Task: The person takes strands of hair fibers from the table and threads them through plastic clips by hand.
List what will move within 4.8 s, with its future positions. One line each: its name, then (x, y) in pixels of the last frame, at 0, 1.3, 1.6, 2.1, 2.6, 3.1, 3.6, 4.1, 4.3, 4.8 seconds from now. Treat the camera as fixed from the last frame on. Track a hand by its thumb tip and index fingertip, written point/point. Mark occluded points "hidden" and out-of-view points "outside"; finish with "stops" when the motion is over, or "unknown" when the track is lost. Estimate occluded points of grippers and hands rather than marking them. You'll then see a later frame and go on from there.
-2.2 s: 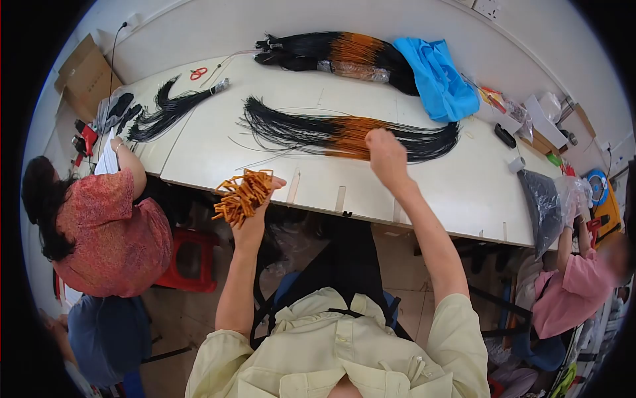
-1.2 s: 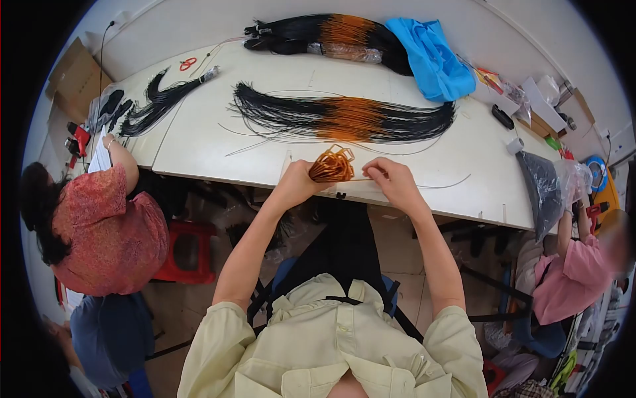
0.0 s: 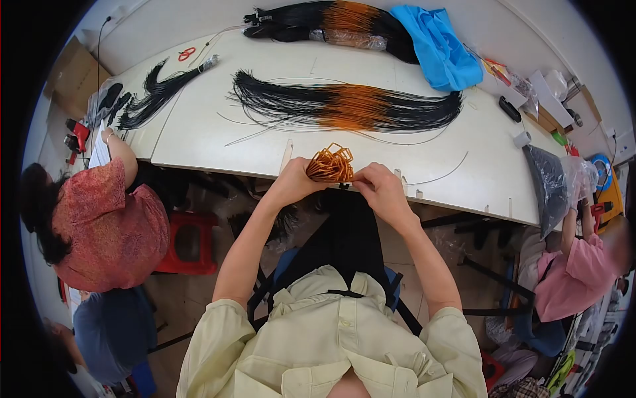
bunch of bent orange and black strands: (330, 165) (308, 197) (324, 182) (313, 182) (196, 173) (254, 136) (335, 154) (334, 161) (334, 164) (331, 167)
black strand with orange middle: hidden hidden hidden hidden hidden (338, 168) (355, 171) (346, 178) (345, 182) (344, 184)
left hand: (330, 186)/(324, 178) (320, 212)/(319, 214) (336, 196)/(336, 199) (331, 189)/(332, 189) (235, 159)/(237, 155) (282, 148)/(275, 144) (333, 176)/(323, 173) (333, 182)/(325, 177) (331, 185)/(325, 179) (328, 187)/(324, 181)
right hand: (359, 183)/(358, 181) (346, 207)/(344, 205) (339, 222)/(338, 221) (376, 152)/(376, 149) (362, 101)/(362, 97) (364, 168)/(363, 169) (373, 163)/(372, 165) (364, 178)/(364, 175) (358, 185)/(359, 181) (357, 186)/(358, 183)

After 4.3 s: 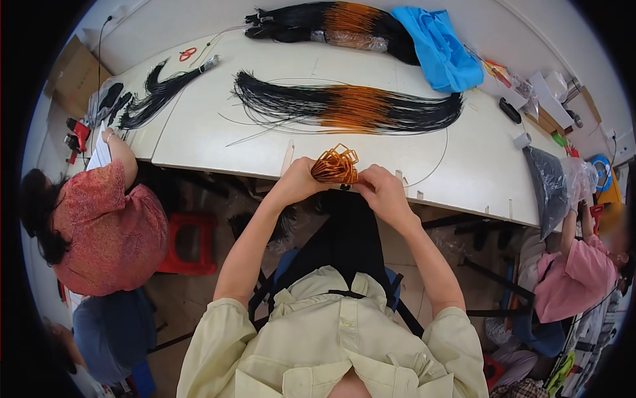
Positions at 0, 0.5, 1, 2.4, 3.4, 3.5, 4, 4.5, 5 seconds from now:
bunch of bent orange and black strands: (335, 165) (332, 168) (333, 194) (246, 175) (338, 155) (342, 162) (332, 158) (335, 161) (332, 168)
black strand with orange middle: hidden hidden hidden (336, 133) (347, 170) (350, 174) (363, 168) (358, 173) (345, 184)
left hand: (332, 186)/(326, 180) (329, 187)/(325, 182) (335, 212)/(332, 211) (283, 164)/(285, 163) (327, 170)/(321, 166) (337, 180)/(330, 175) (333, 176)/(324, 173) (333, 180)/(325, 175) (331, 187)/(325, 181)
right hand: (359, 186)/(360, 182) (358, 187)/(359, 184) (345, 202)/(344, 201) (356, 132)/(358, 132) (359, 174)/(357, 175) (360, 175)/(359, 175) (388, 173)/(388, 173) (370, 172)/(369, 169) (358, 185)/(357, 184)

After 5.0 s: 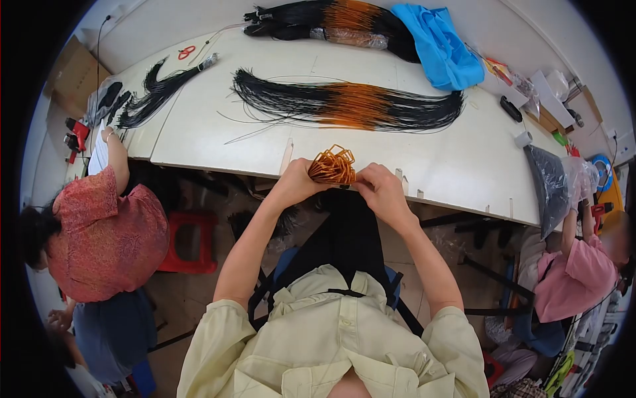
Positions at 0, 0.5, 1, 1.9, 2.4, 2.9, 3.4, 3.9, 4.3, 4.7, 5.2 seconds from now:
bunch of bent orange and black strands: (332, 166) (332, 170) (329, 212) (321, 185) (238, 168) (266, 141) (338, 155) (337, 161) (336, 160) (337, 162) (339, 165)
black strand with orange middle: hidden hidden hidden hidden (336, 125) (342, 166) (358, 171) (350, 177) (362, 177) (362, 177) (346, 182)
left hand: (331, 186)/(324, 179) (328, 189)/(324, 182) (330, 222)/(328, 220) (338, 189)/(339, 187) (273, 156)/(277, 158) (298, 152)/(289, 147) (339, 177)/(329, 174) (335, 181)/(327, 177) (334, 181)/(324, 178) unknown
right hand: (358, 184)/(357, 183) (359, 186)/(359, 186) (346, 200)/(341, 200) (373, 185)/(371, 181) (359, 123)/(357, 121) (371, 160)/(371, 162) (374, 170)/(373, 170) (363, 177)/(362, 174) (388, 177)/(388, 176) (389, 177)/(389, 176) (359, 183)/(359, 179)

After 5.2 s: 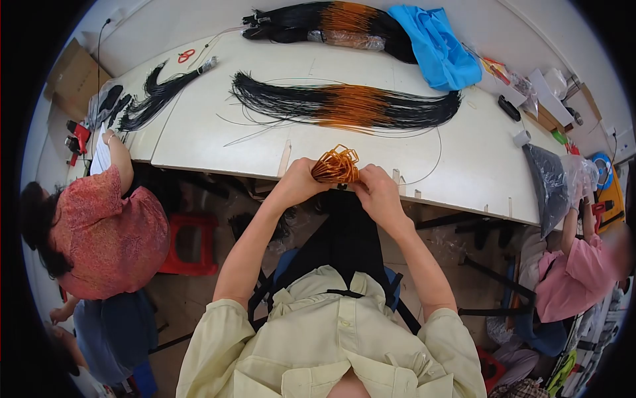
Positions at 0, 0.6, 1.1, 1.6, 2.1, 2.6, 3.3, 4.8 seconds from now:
bunch of bent orange and black strands: (336, 166) (337, 168) (330, 194) (301, 190) (330, 189) (248, 182) (313, 139) (319, 159)
black strand with orange middle: hidden hidden hidden hidden hidden (336, 126) (337, 175) (337, 180)
left hand: (330, 186)/(326, 180) (331, 188)/(326, 181) (334, 212)/(331, 211) (318, 204)/(319, 208) (341, 198)/(342, 198) (275, 176)/(278, 173) (320, 162)/(313, 160) (316, 181)/(311, 176)
right hand: (356, 184)/(356, 179) (355, 185)/(357, 182) (347, 205)/(346, 203) (338, 221)/(336, 220) (344, 224)/(342, 220) (358, 126)/(359, 125) (364, 178)/(364, 179) (356, 182)/(356, 182)

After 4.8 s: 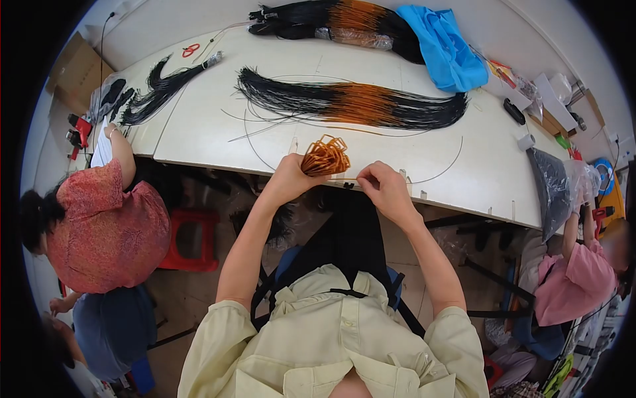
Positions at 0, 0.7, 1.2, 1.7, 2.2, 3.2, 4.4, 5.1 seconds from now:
bunch of bent orange and black strands: (326, 157) (336, 166) (339, 190) (313, 190) (338, 185) (235, 170) (339, 158) (339, 160)
black strand with orange middle: (355, 129) (355, 129) (355, 129) (355, 129) (355, 129) hidden (361, 173) (369, 175)
left hand: (323, 180)/(318, 174) (334, 187)/(329, 179) (337, 208)/(334, 200) (327, 205)/(326, 205) (349, 198)/(349, 198) (240, 161)/(240, 158) (339, 181)/(331, 176) (337, 182)/(328, 178)
right hand: (363, 181)/(363, 181) (362, 184)/(362, 182) (352, 201)/(353, 200) (346, 215)/(344, 213) (346, 219)/(344, 218) (369, 144)/(369, 142) (379, 177)/(377, 172) (392, 178)/(392, 174)

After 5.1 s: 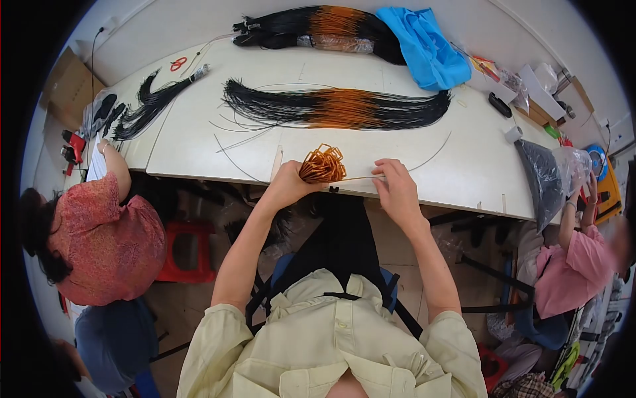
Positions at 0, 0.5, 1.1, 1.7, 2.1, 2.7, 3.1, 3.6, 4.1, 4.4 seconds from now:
bunch of bent orange and black strands: (323, 165) (322, 169) (324, 171) (324, 208) (300, 191) (314, 192) (230, 183) (234, 184) (329, 154) (322, 158)
black strand with orange middle: (353, 178) (335, 186) (334, 189) (335, 188) (335, 188) hidden hidden hidden hidden hidden
left hand: (322, 186)/(314, 183) (321, 190)/(315, 185) (321, 191)/(316, 185) (324, 223)/(323, 219) (315, 203)/(316, 208) (327, 198)/(327, 194) (261, 174)/(263, 168) (248, 172)/(244, 164) (319, 169)/(311, 166) (321, 180)/(312, 180)
right hand: (376, 179)/(376, 175) (348, 187)/(347, 184) (347, 187)/(348, 184) (334, 208)/(333, 208) (332, 224)/(333, 223) (360, 180)/(359, 176) (347, 117)/(346, 115) (352, 102)/(345, 100) (345, 172)/(342, 166) (353, 174)/(351, 172)

